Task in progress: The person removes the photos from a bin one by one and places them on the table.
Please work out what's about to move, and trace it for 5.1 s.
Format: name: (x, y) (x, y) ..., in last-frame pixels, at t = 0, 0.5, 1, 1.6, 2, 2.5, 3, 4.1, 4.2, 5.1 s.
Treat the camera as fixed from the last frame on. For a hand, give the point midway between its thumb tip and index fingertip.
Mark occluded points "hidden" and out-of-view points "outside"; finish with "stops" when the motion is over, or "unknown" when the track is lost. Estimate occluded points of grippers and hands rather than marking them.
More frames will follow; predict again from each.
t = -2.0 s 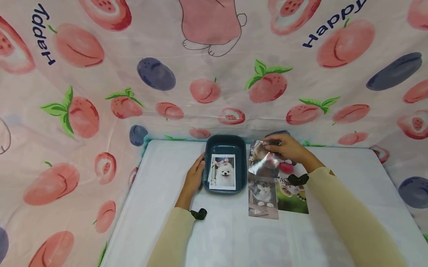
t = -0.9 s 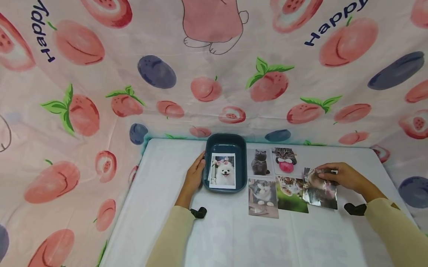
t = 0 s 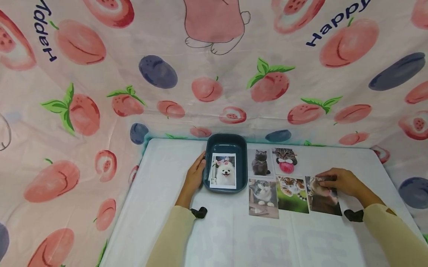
white puppy photo: (223, 171) (223, 171) (223, 171) (223, 171) (223, 171) (223, 171) (223, 173) (227, 169) (229, 167) (302, 157)
right hand: (318, 180) (318, 179) (301, 166) (250, 149) (227, 150) (219, 152) (221, 156) (224, 151) (228, 149) (299, 138)

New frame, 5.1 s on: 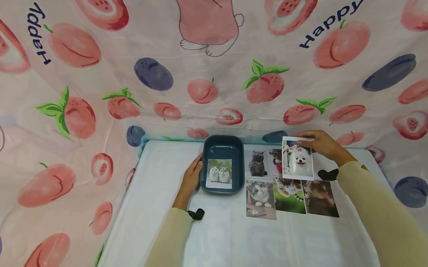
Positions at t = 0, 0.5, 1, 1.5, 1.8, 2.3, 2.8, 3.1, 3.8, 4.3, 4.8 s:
white puppy photo: (298, 158) (319, 158) (312, 159) (310, 161) stops
right hand: (295, 139) (314, 140) (308, 143) (306, 145) (307, 143) (291, 132) (238, 141) (223, 152) (218, 162) (216, 162) (221, 153)

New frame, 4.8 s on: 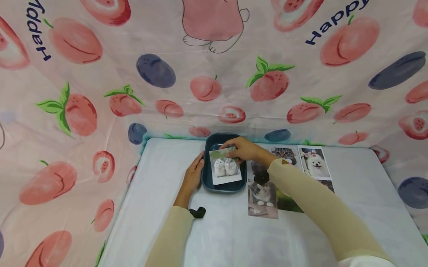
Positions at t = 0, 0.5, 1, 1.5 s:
photo of two white fluffy animals: (225, 165) (260, 165) (317, 174) (351, 188)
right hand: (223, 152) (261, 151) (317, 159) (347, 172)

